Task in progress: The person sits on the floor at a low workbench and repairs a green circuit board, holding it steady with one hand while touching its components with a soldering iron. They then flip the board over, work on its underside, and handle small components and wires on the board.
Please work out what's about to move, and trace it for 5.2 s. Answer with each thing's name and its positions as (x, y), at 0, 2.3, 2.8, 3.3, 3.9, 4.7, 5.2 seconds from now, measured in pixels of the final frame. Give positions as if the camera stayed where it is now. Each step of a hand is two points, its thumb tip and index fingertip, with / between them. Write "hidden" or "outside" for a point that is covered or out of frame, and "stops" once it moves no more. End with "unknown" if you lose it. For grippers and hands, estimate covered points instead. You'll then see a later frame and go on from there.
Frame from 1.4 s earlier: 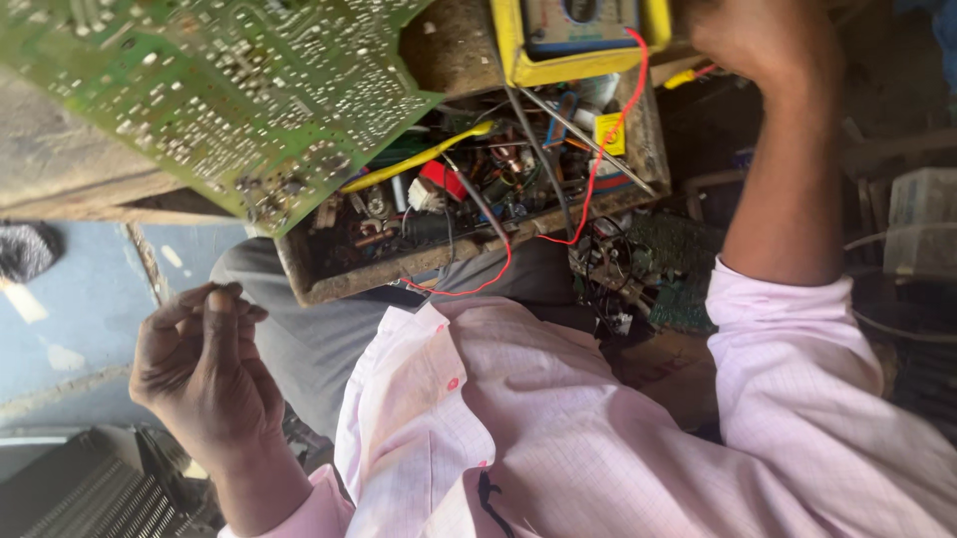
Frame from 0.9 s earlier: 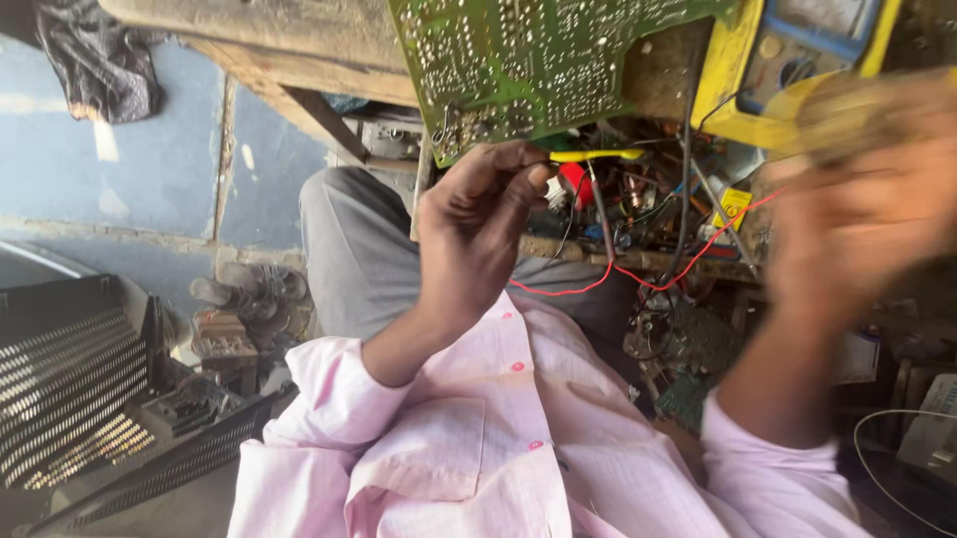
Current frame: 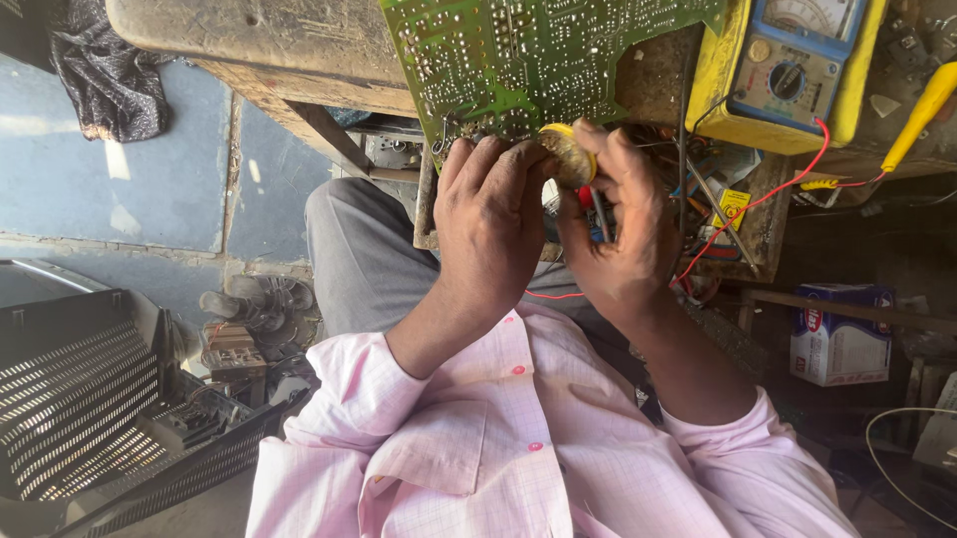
green and orange circuit board: (523, 45) (501, 41) (495, 26) (525, 42) (525, 5) (506, 20) (507, 1)
left hand: (538, 167)/(545, 149) (379, 168)/(389, 176) (295, 163)/(298, 162) (316, 154)/(304, 143) (374, 144)/(370, 132) (366, 148)/(360, 134) (432, 212)/(421, 191)
right hand: (565, 190)/(619, 135) outside outside (659, 83)/(689, 88) (623, 71)/(639, 64) (649, 109)/(644, 85) (470, 210)/(446, 185)

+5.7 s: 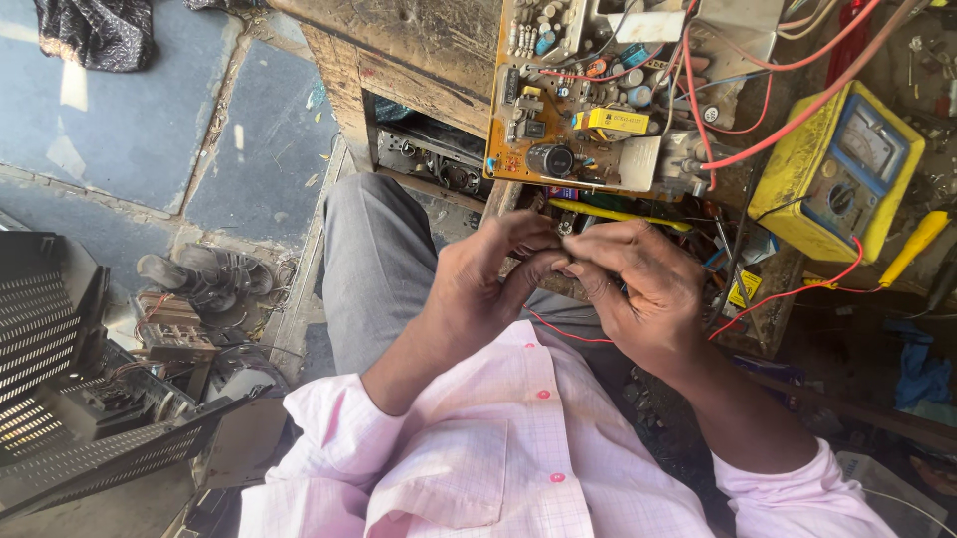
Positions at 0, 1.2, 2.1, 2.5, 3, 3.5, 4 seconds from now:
tiny electronic component: (565, 247) (558, 227) (559, 105) (556, 96) stops
left hand: (556, 261)/(547, 226) (539, 246)/(536, 201) (470, 117)/(433, 39) (488, 163)/(440, 37) (485, 153)/(445, 46) (478, 149)/(448, 49) (477, 143)/(447, 48)
right hand: (572, 263)/(575, 240) (566, 242)/(571, 219) (582, 110)/(575, 95) stops

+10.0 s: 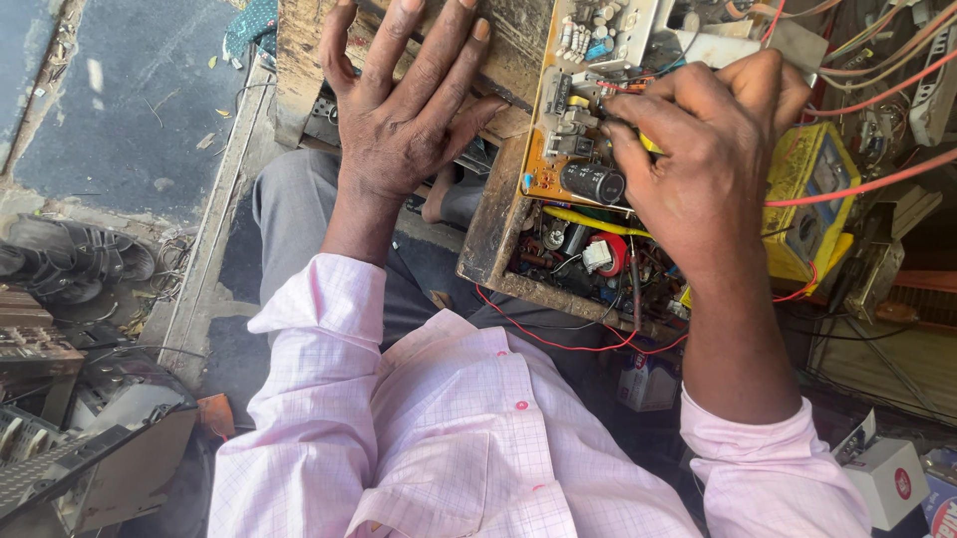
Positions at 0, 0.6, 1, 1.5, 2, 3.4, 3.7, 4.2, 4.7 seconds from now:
left hand: (483, 118)/(477, 37) (480, 116)/(481, 40) (474, 109)/(479, 38) (488, 132)/(482, 33) (524, 192)/(484, 23) (515, 197)/(478, 26) (514, 194)/(476, 25) stops

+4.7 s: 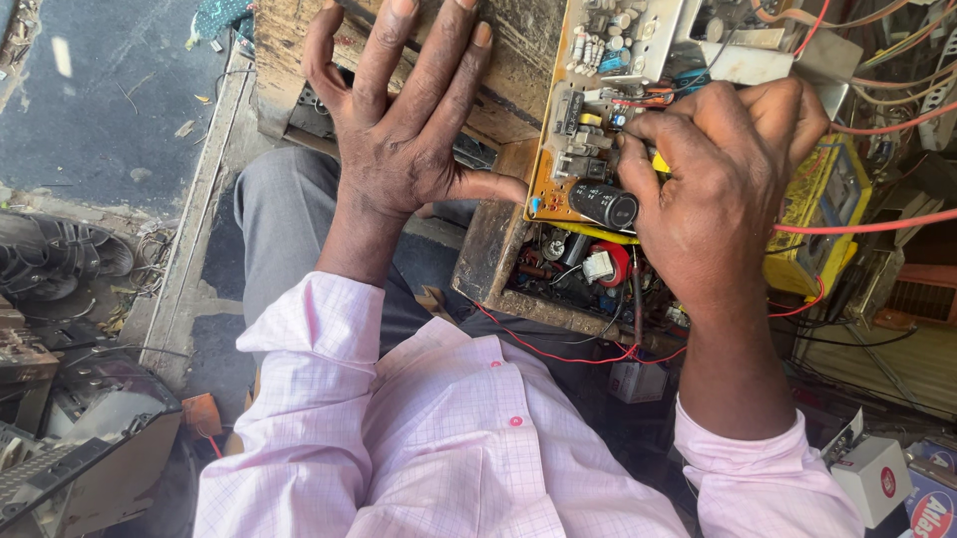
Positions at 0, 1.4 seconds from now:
right hand: (640, 161)/(645, 142) (629, 160)/(623, 150)

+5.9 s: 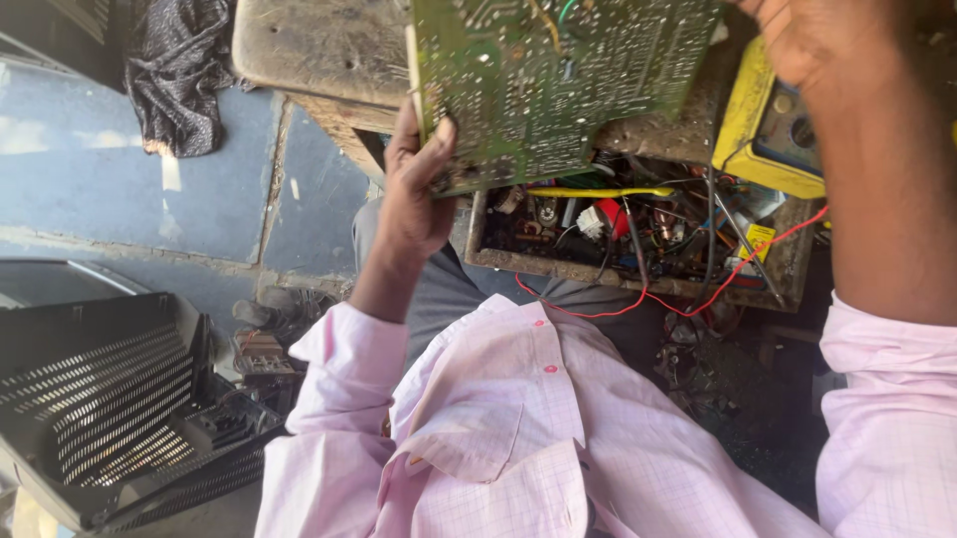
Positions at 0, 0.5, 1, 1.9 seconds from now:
green and orange circuit board: (553, 72) (573, 71) (576, 81) (533, 146)
left hand: (454, 130)/(452, 85) (484, 114)/(492, 82) (476, 118)/(485, 87) (456, 134)/(466, 101)

